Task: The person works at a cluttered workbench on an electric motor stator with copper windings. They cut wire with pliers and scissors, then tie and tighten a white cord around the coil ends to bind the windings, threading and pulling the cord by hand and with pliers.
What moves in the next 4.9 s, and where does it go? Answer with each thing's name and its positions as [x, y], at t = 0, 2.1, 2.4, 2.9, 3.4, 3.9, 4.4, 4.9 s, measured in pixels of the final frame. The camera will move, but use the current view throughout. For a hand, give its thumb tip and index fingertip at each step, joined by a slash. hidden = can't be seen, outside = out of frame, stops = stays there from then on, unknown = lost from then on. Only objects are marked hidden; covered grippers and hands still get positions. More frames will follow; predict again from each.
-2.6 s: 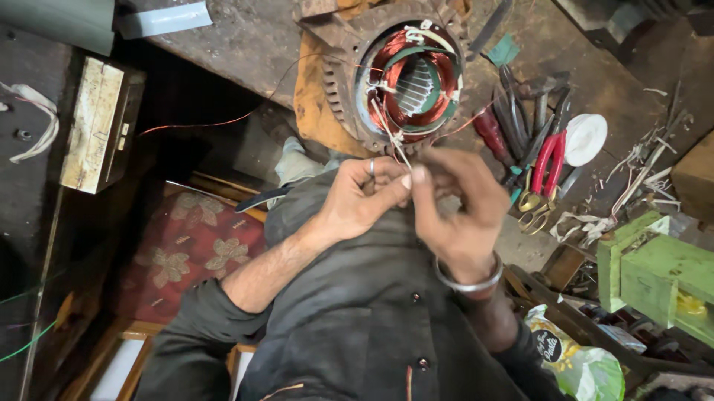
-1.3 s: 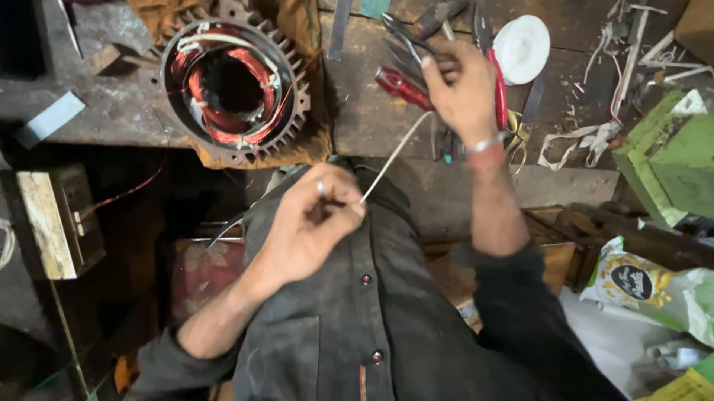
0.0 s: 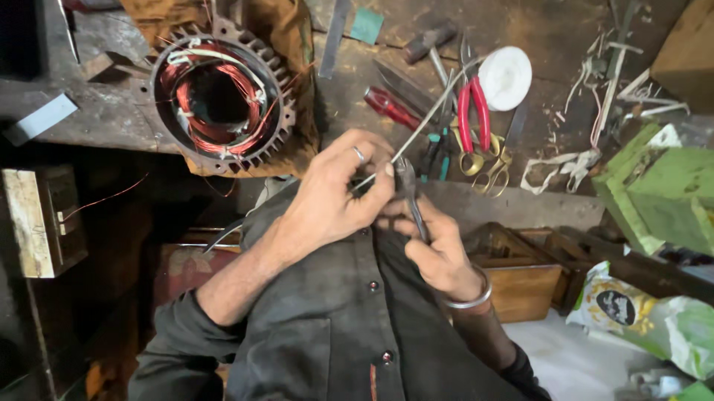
dark-handled wire cutters: [412, 198] [373, 130] stops
long thin cream sleeving: [430, 114] [482, 62] stops
long light blue sleeving: hidden outside outside outside outside [514, 161] [239, 212] hidden
brown cardboard box: [686, 56] outside outside [521, 70] stops
left hand: [388, 179]/[381, 171] [381, 158]/[378, 165] [412, 158]/[404, 163] [403, 166]/[399, 165] [405, 181]/[404, 179] [398, 117]/[419, 132] [310, 145]/[347, 155] [351, 228]/[357, 200]
right hand: [413, 242]/[390, 212] [708, 54]/outside [626, 98]/[655, 87] outside outside [446, 265]/[465, 264] [406, 243]/[405, 224] [354, 216]/[348, 203]

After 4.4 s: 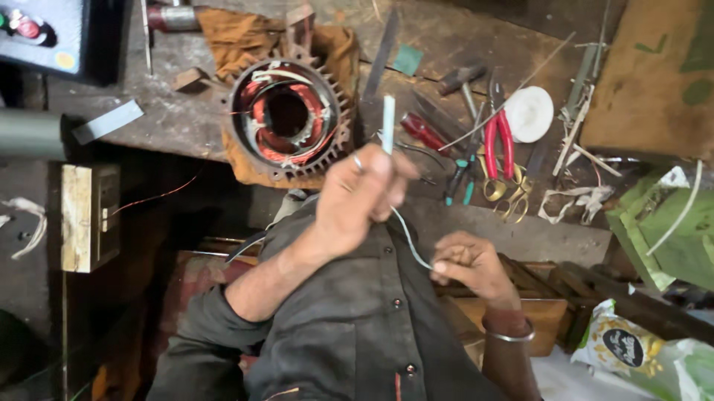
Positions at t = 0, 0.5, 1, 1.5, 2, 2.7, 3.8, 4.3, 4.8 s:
short cream sleeve piece: hidden hidden [319, 261] [329, 293] [315, 262] [286, 271] [280, 261] [276, 257] [260, 246]
long light blue sleeving: [393, 206] [381, 260] [327, 274] [328, 265] [334, 237] [327, 249] [309, 227] [282, 211] [270, 192]
left hand: [383, 161]/[412, 172] [414, 239]/[421, 213] [389, 250]/[397, 226] [392, 264]/[398, 239] [377, 244]/[385, 223] [345, 245]/[348, 233] [349, 237]/[345, 222] [331, 214]/[325, 214] [315, 200]/[311, 199]
right hand: [438, 262]/[438, 243] [410, 229]/[404, 217] [406, 241]/[388, 227] [403, 249]/[385, 235] [383, 238]/[389, 226] [371, 244]/[380, 230] [364, 231]/[371, 222] [347, 218]/[353, 215] [361, 218]/[359, 220]

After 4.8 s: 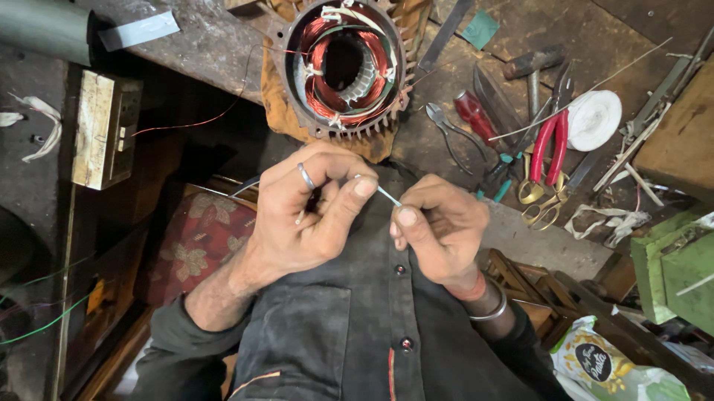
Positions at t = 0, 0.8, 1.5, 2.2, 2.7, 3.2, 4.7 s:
dark-handled wire cutters: [453, 134] [453, 134] [453, 134] [453, 134] [459, 129] [491, 156] [480, 186]
short cream sleeve piece: [300, 217] [320, 229] [337, 177] [352, 128] [375, 191] hidden hidden
long light blue sleeving: [389, 196] [394, 192] [378, 185] [442, 184] [462, 187] [522, 172] [539, 120]
left hand: [368, 180]/[364, 178] [376, 188]/[370, 186] [345, 169]/[340, 169] [401, 156]/[400, 122] [393, 214]/[394, 204] [425, 201]/[420, 204] [456, 168]/[456, 158]
right hand: [407, 208]/[403, 209] [400, 203]/[396, 206] [401, 200]/[397, 207] [474, 155]/[480, 135] [469, 145]/[471, 119] [470, 176]/[465, 166] [461, 199]/[445, 219]

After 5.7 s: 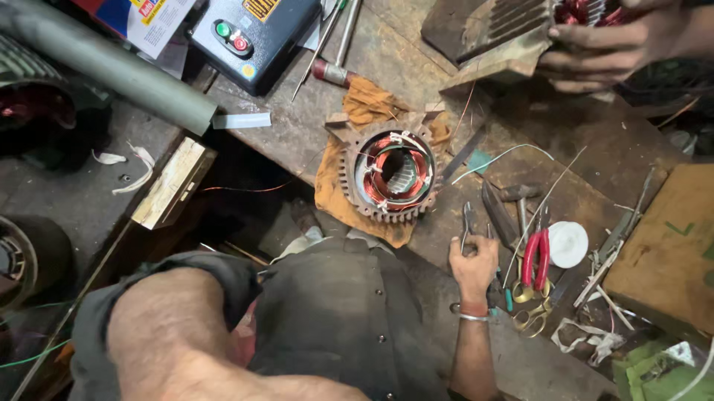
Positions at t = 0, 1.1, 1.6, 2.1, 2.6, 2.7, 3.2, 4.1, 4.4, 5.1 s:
short cream sleeve piece: hidden hidden [452, 295] [435, 224] [409, 284] [416, 253] [440, 225] [567, 282] [567, 291] [563, 296]
short light blue sleeve piece: hidden hidden [466, 272] [516, 235] [520, 207] [513, 207] [509, 213] [660, 245] [685, 259] [677, 265]
left hand: outside [472, 400]/[496, 379] [458, 280]/[460, 255] [454, 206]/[433, 195] [423, 266]/[404, 269] [432, 240]/[415, 232] [447, 199]/[448, 182] [607, 264]/[611, 252] [611, 274]/[611, 266] [606, 279]/[606, 269]
right hand: [453, 229]/[466, 231] [459, 240]/[474, 228] [465, 283]/[455, 269] [529, 227]/[521, 218] [515, 210]/[527, 188] [506, 211]/[516, 191] [493, 218]/[497, 204] [636, 254]/[662, 231] [665, 272]/[699, 244] [647, 275]/[675, 254]

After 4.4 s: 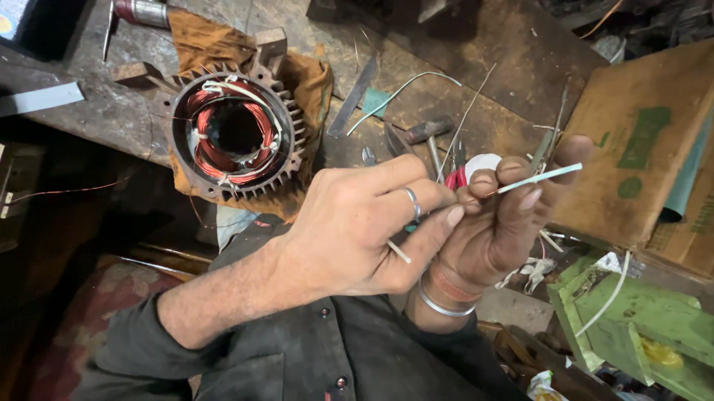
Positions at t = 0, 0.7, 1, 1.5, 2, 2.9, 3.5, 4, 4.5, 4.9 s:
short cream sleeve piece: [398, 252] [398, 258] [345, 251] [329, 274] [319, 263] [380, 300] [374, 301] [380, 238] [386, 190] [408, 178]
short light blue sleeve piece: [540, 178] [534, 188] [494, 183] [454, 201] [398, 222] [282, 205] [270, 139] [265, 145] stops
left hand: [449, 218]/[448, 207] [446, 225]/[445, 212] [407, 234]/[407, 209] [377, 232]/[384, 215] [352, 226]/[364, 207] [390, 209]/[391, 173] [395, 283]/[394, 237] [221, 265]/[253, 213] [196, 226]/[173, 199] [190, 230]/[172, 223]
right hand: [533, 197]/[571, 154] [517, 204]/[548, 170] [477, 202]/[502, 171] [424, 208]/[450, 182] [386, 212]/[404, 202] [297, 206]/[314, 176] [287, 137]/[294, 125] [288, 259]/[283, 239] [404, 176]/[384, 167] [420, 166]/[401, 144]

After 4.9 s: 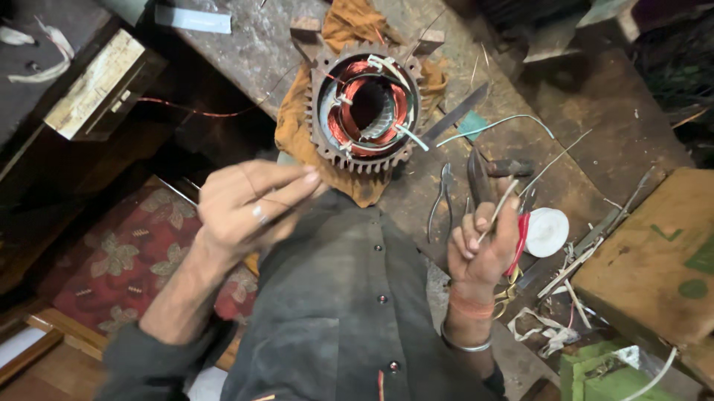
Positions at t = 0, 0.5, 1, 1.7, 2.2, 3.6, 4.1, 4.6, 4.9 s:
short cream sleeve piece: [498, 211] [460, 205] [493, 236] [492, 231] [470, 234] [419, 219] [374, 228] [337, 148] [327, 146]
left hand: [318, 188]/[317, 176] [332, 234]/[303, 228] [416, 251]/[417, 240] [415, 260]/[416, 250] [417, 254]/[416, 235] [372, 214]/[374, 191] [367, 228]/[384, 225] [339, 120]/[348, 140] [341, 118]/[327, 145]
right hand: [516, 204]/[502, 177] [455, 211]/[443, 195] [499, 249]/[479, 227] [493, 237]/[471, 220] [439, 240]/[430, 233] [431, 219]/[443, 203] [433, 274]/[421, 259] [338, 338]/[337, 320] [334, 336]/[332, 317]

